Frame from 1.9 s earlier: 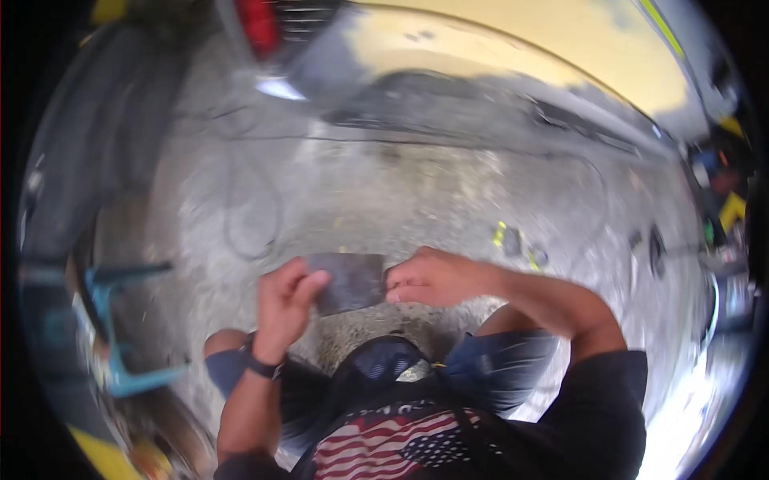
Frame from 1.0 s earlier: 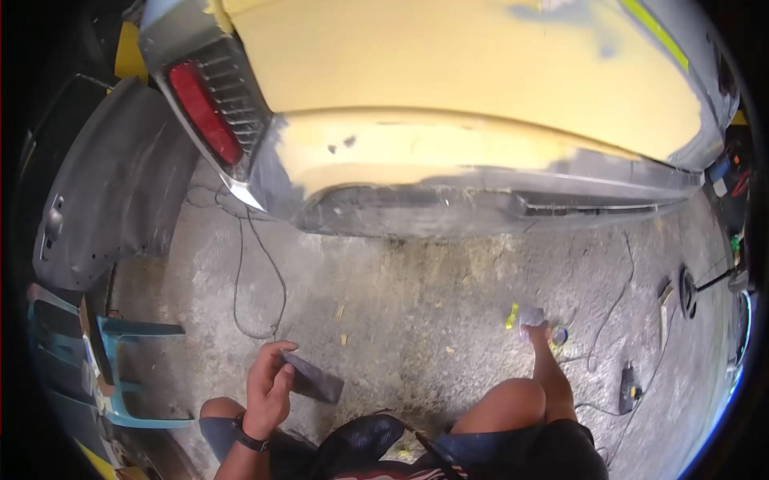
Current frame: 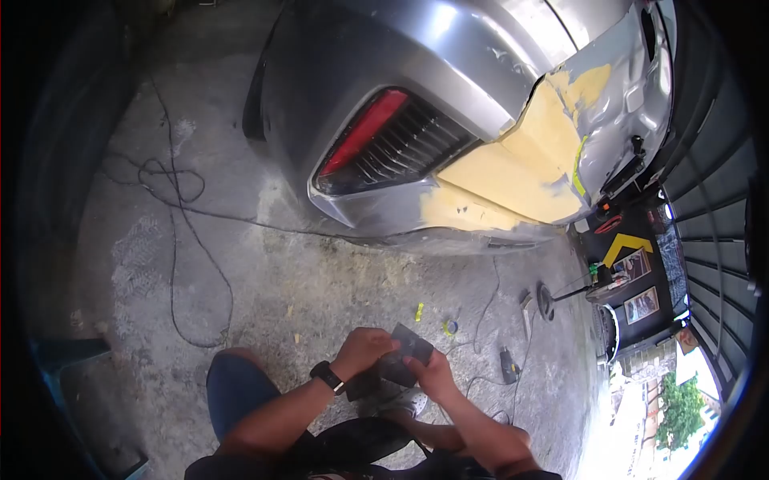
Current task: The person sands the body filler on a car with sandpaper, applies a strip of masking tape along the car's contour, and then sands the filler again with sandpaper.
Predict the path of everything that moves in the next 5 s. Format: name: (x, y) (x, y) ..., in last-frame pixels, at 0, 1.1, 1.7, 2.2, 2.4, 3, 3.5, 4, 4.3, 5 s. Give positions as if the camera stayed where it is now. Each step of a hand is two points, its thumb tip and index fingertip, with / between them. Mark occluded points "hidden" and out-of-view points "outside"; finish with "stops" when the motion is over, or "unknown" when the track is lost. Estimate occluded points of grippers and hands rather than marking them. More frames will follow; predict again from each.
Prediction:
dark metal filler spreader: (363, 382) (330, 380) (323, 379) (329, 383) (329, 383) (344, 387) (346, 389) (370, 390) (396, 396) (375, 362)
gray metal filler spreader: (405, 355) (569, 128) (559, 114) (556, 115) (569, 156) (394, 394) (453, 369) (485, 412) (452, 448) (444, 386)
left hand: (395, 345)/(389, 346) (371, 350)/(354, 346) (366, 352)/(349, 346) (370, 355)/(356, 349) (368, 353)/(356, 349) (381, 349)/(380, 355) (384, 355)/(370, 356) (401, 348)/(393, 362) (417, 353)/(406, 369) (372, 362)/(372, 365)
right hand: (406, 357)/(407, 349) (577, 123)/(570, 114) (572, 109)/(563, 107) (568, 110)/(554, 105) (572, 147)/(565, 132) (396, 372)/(396, 363) (447, 357)/(448, 348) (471, 400)/(474, 393) (439, 433)/(435, 416) (406, 362)/(399, 356)

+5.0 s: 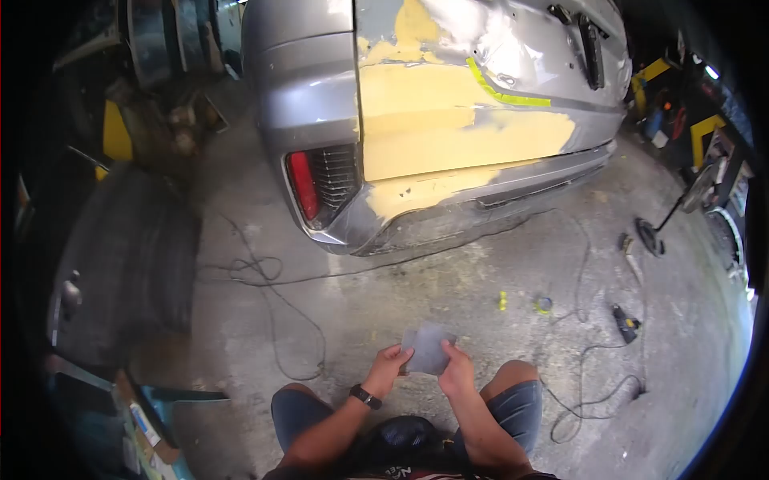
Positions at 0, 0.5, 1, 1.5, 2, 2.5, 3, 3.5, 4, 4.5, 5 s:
dark metal filler spreader: (415, 349) (357, 368) (315, 403) (357, 357) (354, 359) (334, 373) (340, 364) (299, 369) (308, 365) (296, 364) (300, 348)
gray metal filler spreader: (434, 349) (375, 339) (364, 348) (381, 342) (404, 325) (388, 326) (386, 329) (418, 233) (429, 171) (421, 166) (420, 165)
left hand: (410, 349)/(414, 353) (354, 378)/(352, 384) (281, 393)/(273, 403) (339, 345)/(336, 353) (353, 365)/(349, 363) (333, 388)/(328, 393) (335, 375)/(332, 380) (293, 374)/(283, 364) (295, 371)/(289, 369) (278, 367)/(266, 351) (283, 352)/(281, 344)
right hand: (444, 344)/(438, 340) (384, 328)/(380, 328) (363, 336)/(360, 333) (387, 329)/(378, 320) (400, 318)/(400, 309) (397, 318)/(389, 318) (390, 323)/(384, 317) (421, 238)/(430, 221) (432, 174)/(444, 158) (421, 172)/(434, 161) (420, 171)/(433, 157)

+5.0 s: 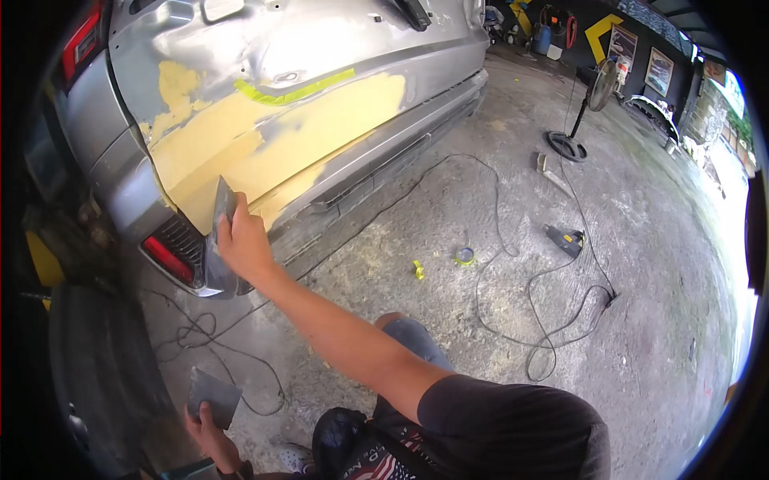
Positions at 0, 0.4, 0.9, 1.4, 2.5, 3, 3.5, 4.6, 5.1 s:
gray metal filler spreader: (223, 210) (223, 212) (221, 217) (219, 217) (219, 215) (217, 214) (215, 216) (207, 236) (211, 290)
right hand: (224, 217)/(234, 195) (222, 216)/(231, 196) (220, 219)/(234, 197) (217, 220)/(232, 198) (217, 220)/(227, 201) (217, 219)/(227, 200) (214, 218)/(225, 201) (207, 238)/(218, 220) (213, 296)/(217, 281)

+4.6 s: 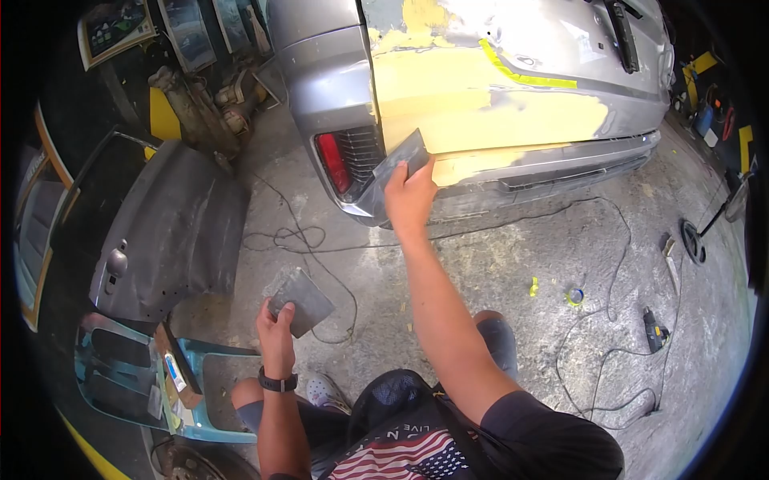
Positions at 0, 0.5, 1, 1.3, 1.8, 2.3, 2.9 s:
dark metal filler spreader: (300, 302) (298, 301) (367, 333) (391, 316) (395, 314) (390, 316) (387, 320)
gray metal filler spreader: (401, 161) (368, 210) (390, 333) (408, 319) (413, 317) (409, 319) (401, 318)
left hand: (290, 306)/(289, 298) (289, 303)/(287, 291) (364, 324)/(362, 332) (378, 328)/(377, 322) outside outside (273, 455)/(274, 455)
right hand: (402, 162)/(418, 152) (369, 217)/(378, 206) (397, 325)/(383, 320) (411, 317)/(404, 311) (417, 311)/(410, 309) (412, 312)/(405, 311) (403, 312)/(396, 312)

